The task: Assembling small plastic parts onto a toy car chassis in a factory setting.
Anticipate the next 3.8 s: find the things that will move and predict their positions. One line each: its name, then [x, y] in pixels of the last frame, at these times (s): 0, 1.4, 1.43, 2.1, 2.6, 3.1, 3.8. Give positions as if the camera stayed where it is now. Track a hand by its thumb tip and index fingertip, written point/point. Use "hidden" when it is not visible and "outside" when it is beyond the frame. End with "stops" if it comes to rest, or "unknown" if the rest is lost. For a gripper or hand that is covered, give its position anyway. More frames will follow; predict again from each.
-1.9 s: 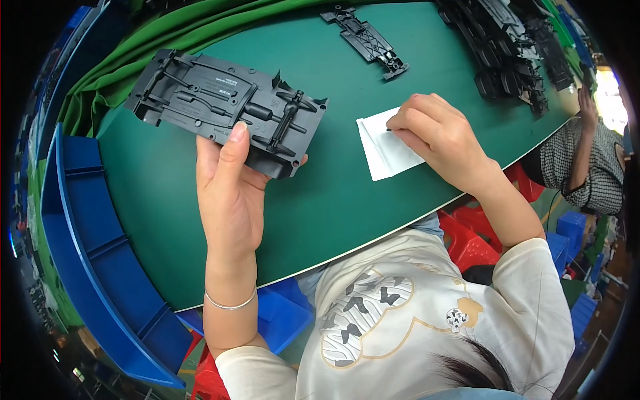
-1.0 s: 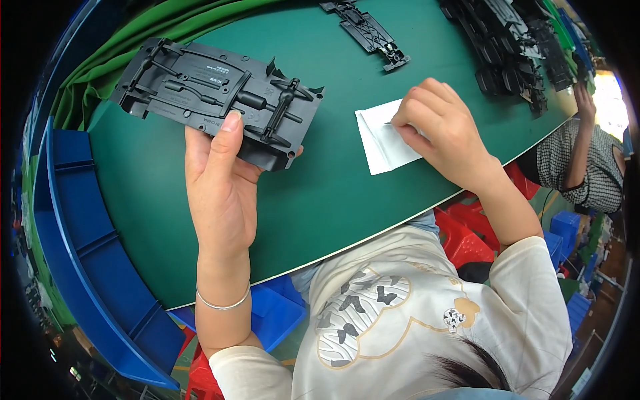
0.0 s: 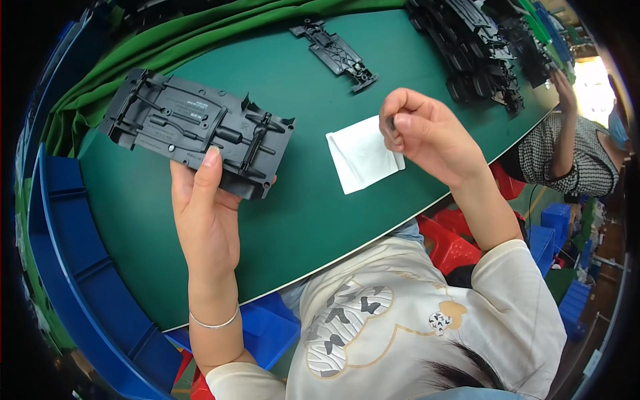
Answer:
black toy car chassis: hidden [188, 115] [187, 116] [177, 114] [174, 112] [176, 114] [178, 116]
small black plastic clip: [391, 124] [304, 134] [304, 133] [277, 154] [263, 155] [266, 156] [270, 157]
right hand: [398, 127]/[386, 116] [316, 134]/[302, 127] [315, 130]/[302, 124] [299, 159]/[288, 149] [292, 161]/[279, 154] unknown

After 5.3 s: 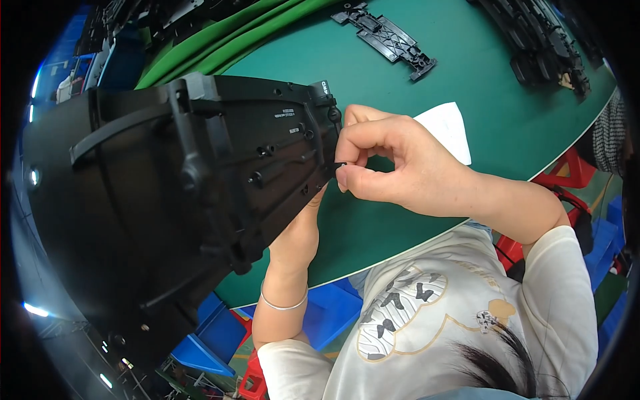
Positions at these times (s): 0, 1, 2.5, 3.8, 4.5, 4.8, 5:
black toy car chassis: [230, 170] [232, 182] [282, 117] [341, 46] hidden hidden hidden
left hand: [325, 184]/[304, 153] [323, 178]/[304, 150] [287, 182]/[281, 135] [292, 199]/[269, 137] [319, 170]/[325, 139] [317, 159]/[329, 140] [314, 155]/[329, 140]
right hand: [345, 178]/[353, 181] [347, 180]/[354, 178] [368, 115]/[359, 108] [410, 158]/[438, 30] [462, 38]/[456, 0] outside outside

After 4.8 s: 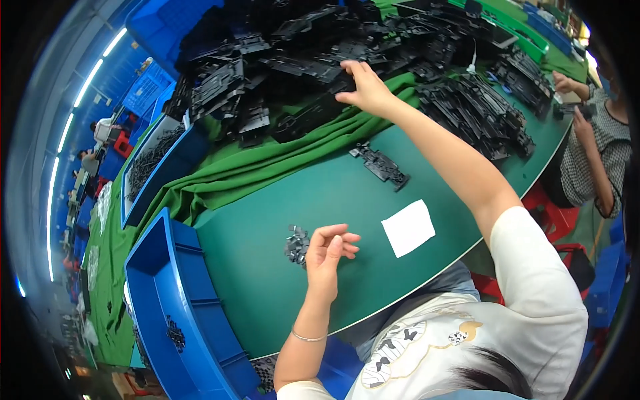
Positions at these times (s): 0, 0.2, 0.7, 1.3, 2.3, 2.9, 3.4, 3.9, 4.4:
black toy car chassis: [311, 113] [304, 127] [298, 231] [299, 197] [232, 241] [252, 233] [276, 224] [323, 220] [318, 222]
small black plastic clip: hidden hidden hidden hidden hidden [319, 220] [356, 228] [410, 219] [405, 230]
left hand: [337, 236]/[343, 227] [335, 234]/[343, 227] [303, 231]/[309, 208] [285, 234]/[293, 208] [232, 246]/[235, 232] [249, 236]/[249, 222] [274, 229]/[277, 215] [324, 231]/[328, 217] [320, 229]/[323, 216]
right hand: [339, 95]/[344, 65] [333, 120]/[327, 107] [368, 276]/[347, 282] [365, 183]/[334, 189] [332, 230]/[326, 225] [323, 220]/[321, 218] [365, 231]/[355, 227] [420, 218]/[414, 215] [416, 227]/[409, 223]

